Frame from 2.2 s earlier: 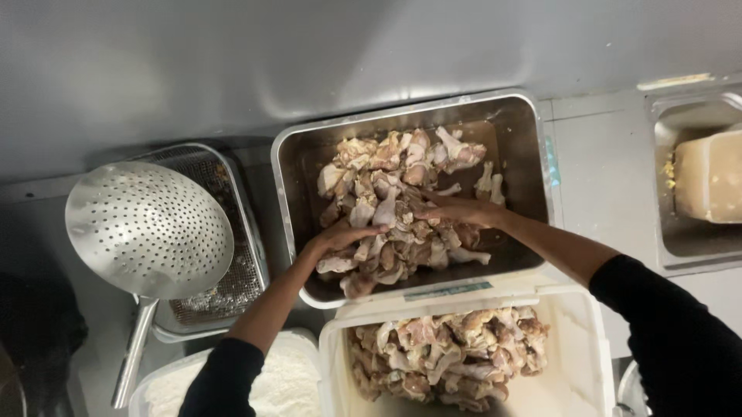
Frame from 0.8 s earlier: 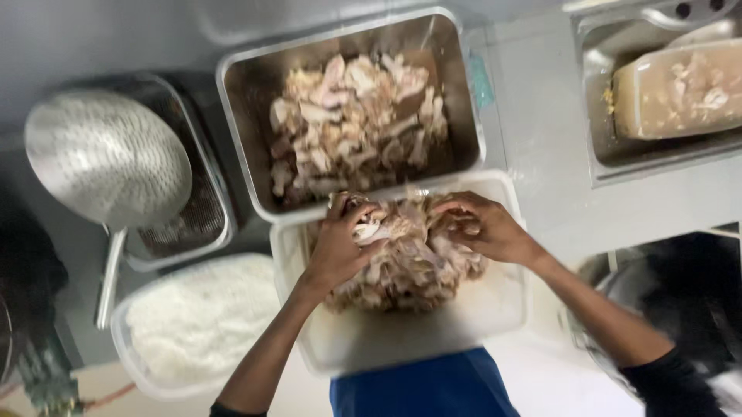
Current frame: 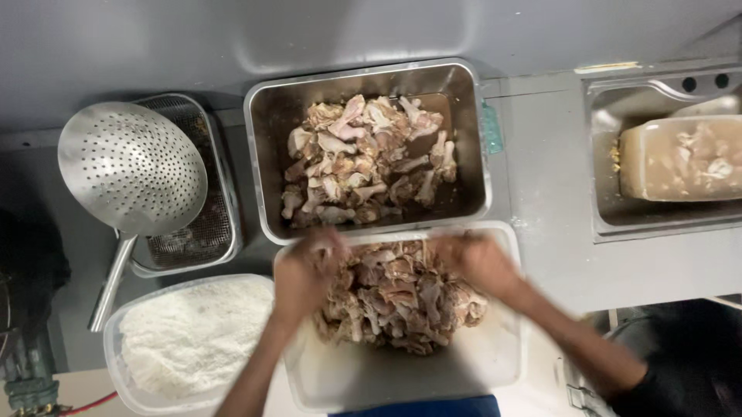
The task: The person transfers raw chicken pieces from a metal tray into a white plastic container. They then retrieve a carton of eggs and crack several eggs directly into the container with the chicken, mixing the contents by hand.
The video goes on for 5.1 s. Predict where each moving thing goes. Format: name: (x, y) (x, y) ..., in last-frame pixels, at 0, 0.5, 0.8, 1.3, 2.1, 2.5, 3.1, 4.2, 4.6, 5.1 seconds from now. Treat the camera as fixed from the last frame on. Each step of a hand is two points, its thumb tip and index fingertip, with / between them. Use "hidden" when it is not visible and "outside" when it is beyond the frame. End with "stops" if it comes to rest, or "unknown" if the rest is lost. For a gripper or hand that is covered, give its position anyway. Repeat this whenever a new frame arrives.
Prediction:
handful of raw chicken pieces: hidden (352, 148) (359, 173) (355, 185) (395, 177) (406, 265) (392, 286) hidden hidden hidden
handful of raw chicken pieces: hidden hidden hidden hidden hidden (354, 189) (354, 189) (349, 181) (373, 199) (371, 198)
left hand: (340, 251)/(338, 243) (327, 136)/(299, 122) (349, 160)/(333, 144) (346, 189)/(321, 168) (368, 221)/(360, 153) (352, 292)/(361, 267) (360, 328)/(371, 289) (338, 179)/(323, 167) (356, 203)/(345, 185) (360, 195)/(345, 172)
right hand: (442, 246)/(430, 236) (373, 121)/(383, 109) (372, 139)/(369, 142) (360, 163)/(361, 170) (421, 174)/(410, 167) (445, 264)/(461, 263) (420, 313)/(412, 295) (336, 166)/(336, 143) (384, 181)/(388, 169) (377, 169)/(376, 179)

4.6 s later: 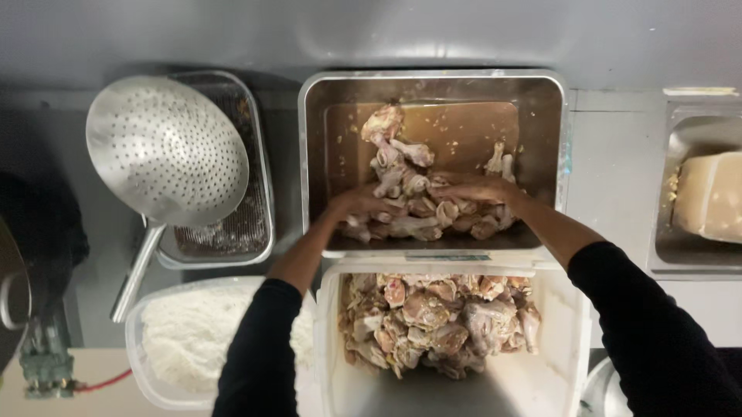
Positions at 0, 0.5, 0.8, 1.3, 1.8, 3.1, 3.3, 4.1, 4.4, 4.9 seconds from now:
handful of raw chicken pieces: (417, 208) (417, 207) (423, 176) (458, 270) (425, 312) hidden hidden hidden hidden hidden
handful of raw chicken pieces: (392, 137) (392, 137) (392, 137) (392, 137) (392, 137) (379, 176) (383, 197) (381, 210) (386, 200) (445, 307)
left hand: (399, 211)/(383, 185) (408, 205)/(387, 173) (422, 175)/(406, 151) (439, 303)/(438, 238) (401, 350)/(409, 328) (384, 159)/(384, 136) (365, 211)/(368, 158) (360, 212)/(357, 190) (360, 189)/(364, 173) (415, 349)/(414, 303)
right hand: (437, 193)/(436, 175) (428, 177)/(420, 183) (445, 154)/(435, 165) (489, 298)/(493, 230) (441, 329)/(440, 308) (393, 207)/(390, 174) (387, 221)/(387, 194) (386, 227)/(374, 203) (405, 228)/(391, 187) (471, 354)/(445, 313)

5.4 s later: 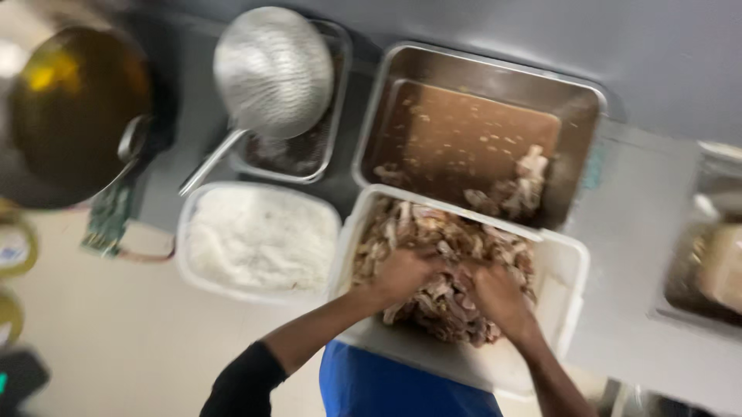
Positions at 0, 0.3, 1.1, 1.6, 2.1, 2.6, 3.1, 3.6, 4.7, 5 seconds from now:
handful of raw chicken pieces: (519, 189) (519, 189) (494, 211) (505, 202) (511, 211) (521, 206) (531, 315) (482, 304) hidden hidden
raw chicken piece: (392, 175) (415, 182) (446, 192) (462, 176) (464, 180) (473, 158) (521, 271) (462, 312) hidden hidden
left hand: (436, 274)/(443, 268) (420, 173)/(426, 154) (444, 215)/(447, 207) (441, 186)/(461, 182) (459, 191)/(450, 197) (457, 163)/(453, 157) (480, 264)/(477, 250) (432, 293)/(434, 262) (422, 351)/(417, 343) (415, 343)/(410, 341)
right hand: (460, 287)/(457, 269) (552, 199)/(546, 188) (462, 220)/(453, 206) (498, 207)/(498, 204) (502, 223)/(508, 211) (505, 198)/(508, 188) (519, 322)/(513, 303) (459, 301)/(476, 258) (622, 226)/(623, 216) (577, 174)/(588, 188)

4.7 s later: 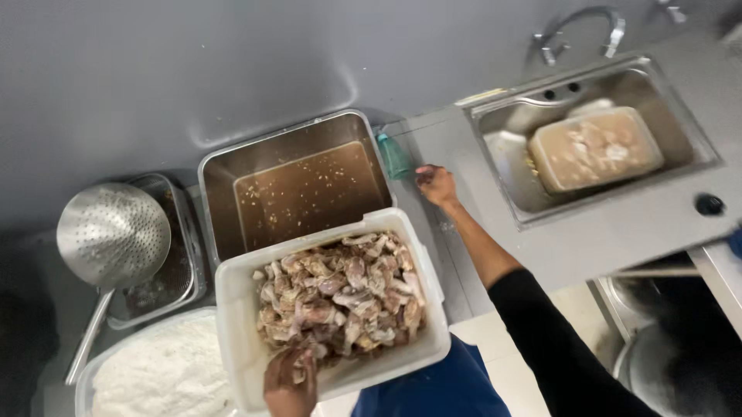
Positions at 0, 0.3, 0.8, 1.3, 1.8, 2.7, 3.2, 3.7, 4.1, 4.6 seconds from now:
deep metal tray: (297, 189) (297, 189) (297, 189) (300, 185) (316, 183) (452, 190) (570, 215) (590, 209) (571, 202) (571, 202)
large white plastic container: (332, 310) (332, 310) (332, 310) (332, 310) (336, 310) (328, 315) (333, 300) (338, 284) (335, 265) (333, 280)
teal spray bottle: (394, 156) (393, 159) (416, 138) (408, 113) stops
left hand: (306, 352)/(298, 348) (315, 354)/(309, 355) (307, 371)/(303, 368) (296, 350)/(283, 347) (247, 367)/(243, 379) (233, 339)/(220, 355) unknown
right hand: (418, 179)/(418, 172) (386, 162)/(405, 168) (405, 150)/(425, 130) (385, 182)/(391, 169) (402, 189)/(402, 175) (542, 214)/(551, 207) (687, 211)/(693, 202) (682, 211)/(718, 203) (444, 249)/(449, 242) (403, 239)/(413, 240)

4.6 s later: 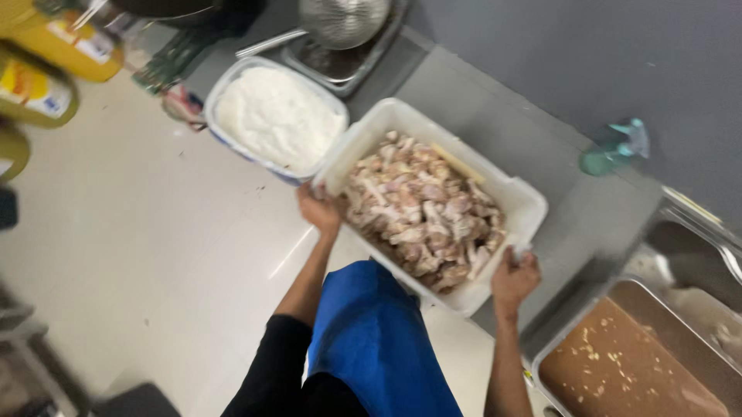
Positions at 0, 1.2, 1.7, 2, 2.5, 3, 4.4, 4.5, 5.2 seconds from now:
large white plastic container: (429, 208) outside stops
cardboard egg carton: hidden hidden hidden hidden hidden outside outside outside (11, 245)
left hand: (320, 184)/(309, 176) (203, 367)/(213, 362) outside outside outside outside outside outside outside
right hand: (509, 244)/(514, 254) (330, 220)/(333, 216) (221, 256)/(233, 255) (238, 248)/(250, 243) (222, 256)/(237, 258) (54, 283)/(71, 283) outside outside (64, 278)/(94, 270)

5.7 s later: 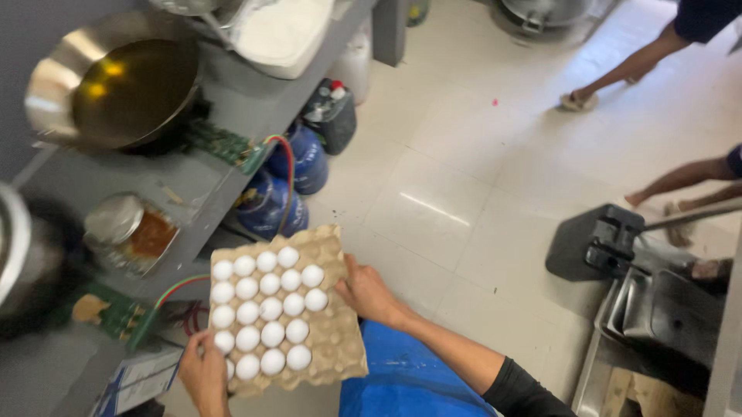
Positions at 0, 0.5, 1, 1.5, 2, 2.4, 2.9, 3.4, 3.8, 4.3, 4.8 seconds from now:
cardboard egg carton: (285, 309) (413, 178) (473, 99) outside outside outside (237, 16) (222, 7) stops
white egg: hidden hidden hidden hidden hidden hidden hidden hidden hidden (218, 16) outside
left hand: (210, 336)/(208, 333) (336, 171)/(329, 173) (395, 99)/(389, 101) (342, 6)/(338, 13) outside outside (230, 60)/(229, 73) outside/(175, 0) (228, 18)/(229, 25) (246, 6)/(241, 11) outside
right hand: (338, 284)/(344, 258) (481, 162)/(486, 142) (538, 76)/(544, 59) outside outside outside outside (222, 10)/(219, 10) (217, 19)/(212, 15) (219, 20)/(209, 10) outside

